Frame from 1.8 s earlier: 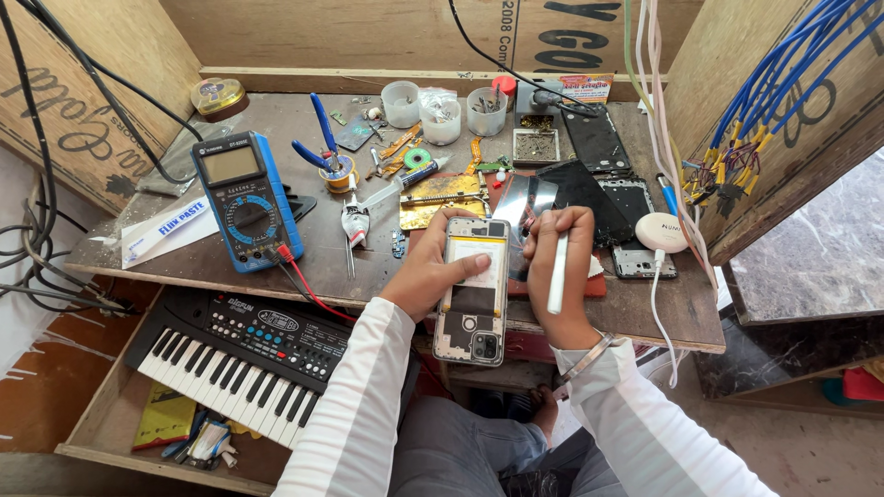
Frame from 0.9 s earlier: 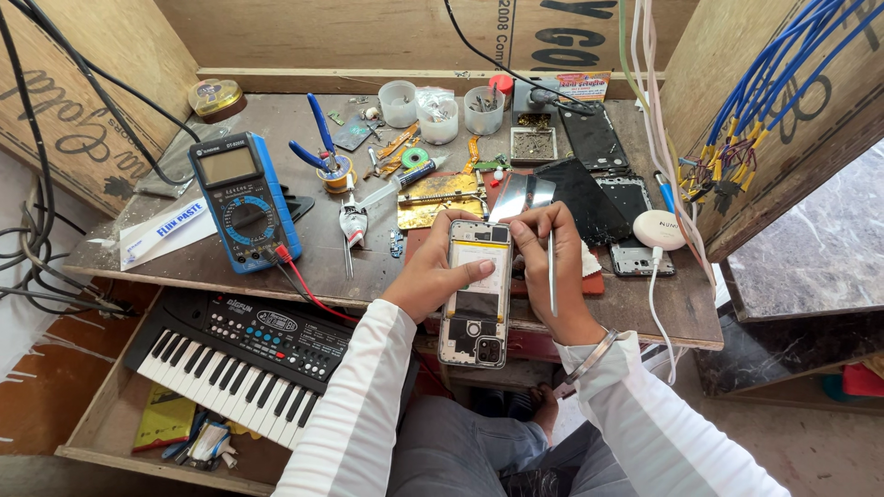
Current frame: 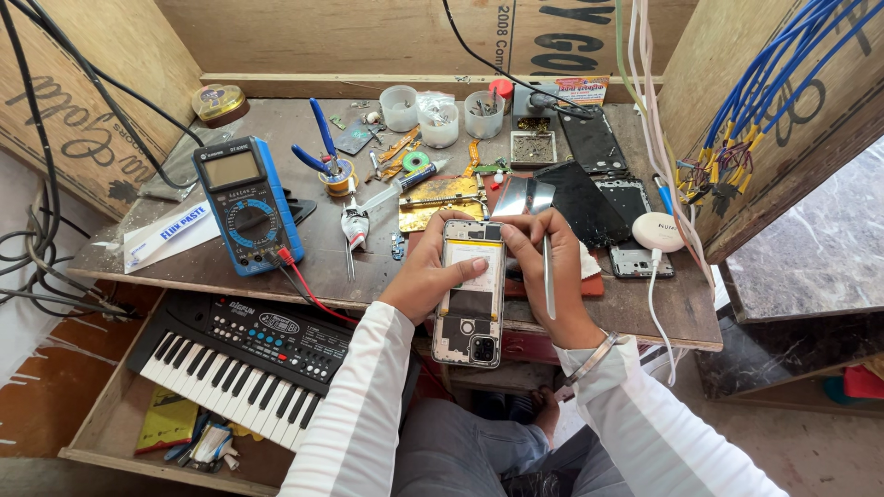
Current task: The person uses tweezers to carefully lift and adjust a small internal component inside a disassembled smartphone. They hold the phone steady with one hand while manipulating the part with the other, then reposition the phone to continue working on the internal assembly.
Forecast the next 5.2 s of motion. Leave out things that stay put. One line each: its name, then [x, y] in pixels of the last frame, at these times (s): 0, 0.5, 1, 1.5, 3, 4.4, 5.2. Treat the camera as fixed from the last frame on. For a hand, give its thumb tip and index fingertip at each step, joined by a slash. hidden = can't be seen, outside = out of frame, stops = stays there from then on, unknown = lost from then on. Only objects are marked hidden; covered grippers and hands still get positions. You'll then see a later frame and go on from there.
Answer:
opened smartphone with exposed white battery: [470, 293] [471, 292] [466, 259] [456, 247] [470, 246] [468, 244] [458, 237]
metal tweezers: [548, 269] [555, 265] [549, 270] [548, 278] [531, 263] [535, 277] [569, 276]
left hand: [483, 263]/[470, 221] [483, 264]/[470, 223] [460, 232]/[429, 202] [448, 219]/[408, 191] [484, 251]/[453, 203] [480, 247]/[449, 194] [466, 235]/[438, 202]
right hand: [511, 230]/[537, 240] [527, 223]/[549, 234] [510, 228]/[535, 237] [503, 247]/[524, 251] [500, 226]/[523, 247] [500, 233]/[524, 252] [519, 231]/[516, 220]

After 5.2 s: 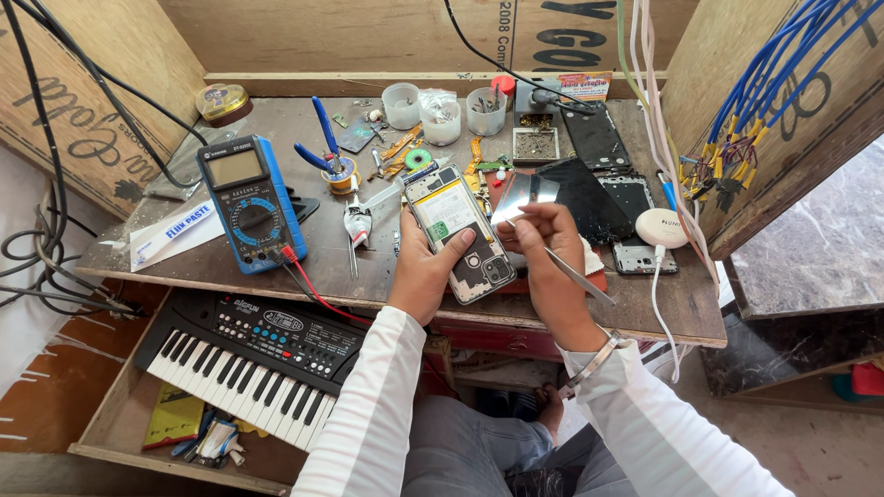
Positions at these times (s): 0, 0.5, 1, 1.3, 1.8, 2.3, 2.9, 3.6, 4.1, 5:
opened smartphone with exposed white battery: [460, 233] [461, 233] [461, 235] [461, 237] [459, 236] [459, 237] [464, 240] [468, 242] [462, 240] [470, 249]
metal tweezers: [572, 272] [560, 256] [557, 254] [556, 253] [556, 254] [561, 254] [557, 251] [575, 261] [584, 265] [584, 259]
left hand: [469, 231]/[440, 199] [471, 233]/[441, 199] [472, 236]/[442, 200] [473, 237]/[444, 199] [471, 237]/[439, 198] [471, 237]/[443, 201] [476, 241]/[446, 200] [477, 241]/[451, 199] [470, 236]/[447, 199] [484, 252]/[458, 199]
right hand: [521, 227]/[518, 216] [506, 233]/[511, 233] [502, 233]/[507, 232] [503, 229]/[509, 230] [502, 231]/[507, 234] [508, 232]/[511, 236] [506, 229]/[510, 231] [542, 212]/[525, 206] [560, 214]/[540, 216] [576, 215]/[539, 216]

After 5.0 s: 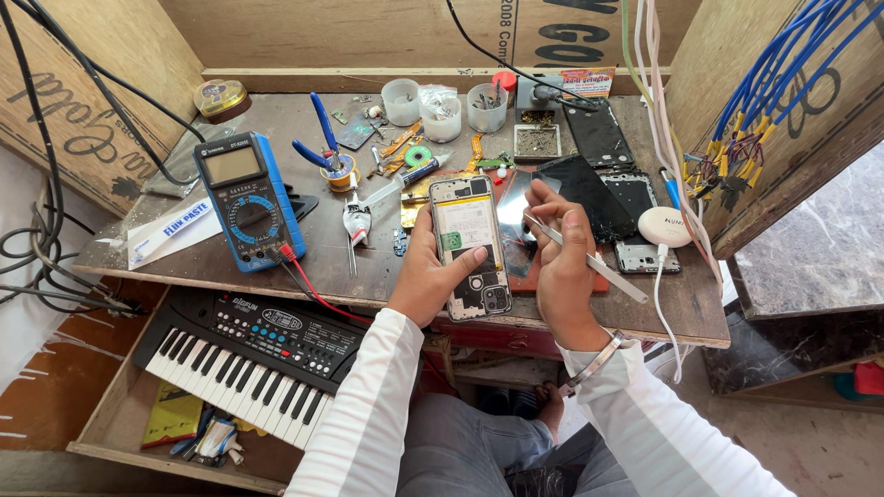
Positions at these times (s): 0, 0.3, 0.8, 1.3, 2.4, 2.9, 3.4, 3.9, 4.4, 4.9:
opened smartphone with exposed white battery: [470, 248] [470, 247] [454, 236] [446, 227] [450, 260] stops
metal tweezers: [586, 258] [584, 257] [587, 260] [566, 275] [575, 274] [577, 292] [570, 289] stops
left hand: [485, 252]/[457, 198] [483, 252]/[458, 201] [461, 233]/[434, 197] [458, 223]/[417, 193] [485, 274]/[428, 236] [465, 270]/[424, 230] [462, 263]/[430, 231] stops
right hand: [578, 214]/[540, 214] [579, 213]/[540, 218] [587, 216]/[541, 220] [524, 244]/[532, 235] [534, 246]/[538, 242] [535, 277]/[538, 274] [529, 274]/[534, 271] stops

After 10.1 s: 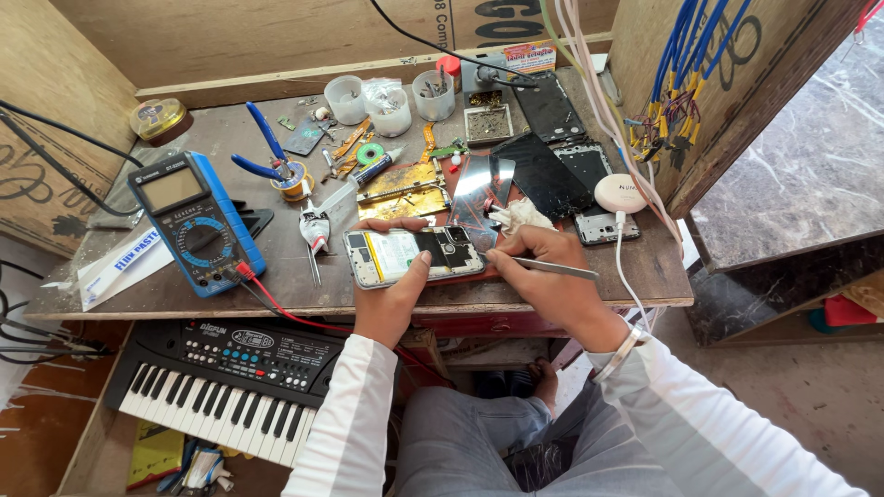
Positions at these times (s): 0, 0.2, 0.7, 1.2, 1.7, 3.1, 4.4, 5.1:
metal tweezers: [541, 265] [539, 264] [536, 263] [557, 258] [528, 263] [542, 281] stops
left hand: [428, 259]/[391, 230] [427, 260]/[392, 230] [426, 260]/[389, 230] [424, 263]/[385, 230] [416, 266]/[375, 222] [426, 269]/[388, 228] [394, 260]/[341, 231] [411, 270]/[343, 255]
right hand: [490, 255]/[499, 259] [491, 255]/[499, 258] [489, 254]/[495, 256] [506, 234]/[494, 222] [478, 249]/[493, 244] [496, 248]/[516, 249] [508, 247]/[526, 246] [506, 248]/[529, 250]

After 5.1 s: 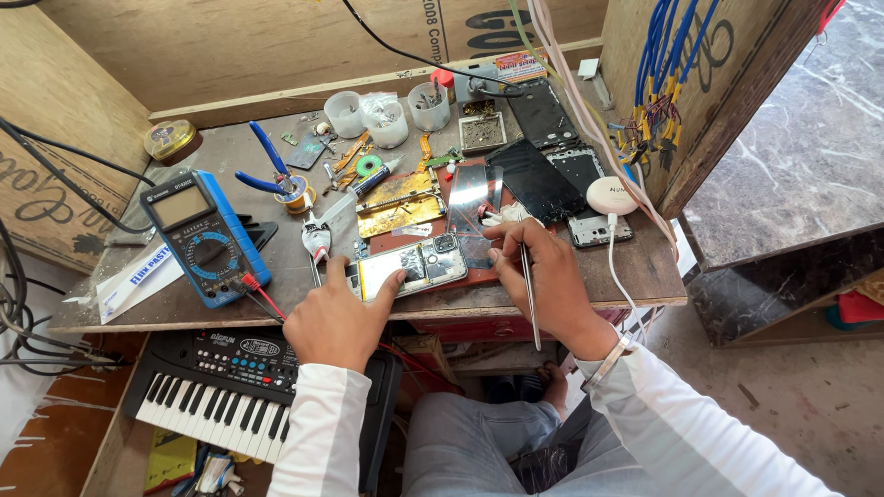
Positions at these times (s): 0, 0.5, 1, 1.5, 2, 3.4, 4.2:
metal tweezers: [529, 290] [545, 288] [533, 274] [526, 281] [526, 281] [517, 279] [522, 273]
left hand: [405, 277]/[341, 264] [443, 300]/[425, 254] [450, 276]/[446, 254] stops
right hand: [495, 253]/[517, 254] [497, 243]/[495, 244] [489, 253]/[493, 245] [482, 271]/[484, 260] [483, 270]/[486, 262] [477, 266]/[481, 259] [476, 261]/[483, 256]

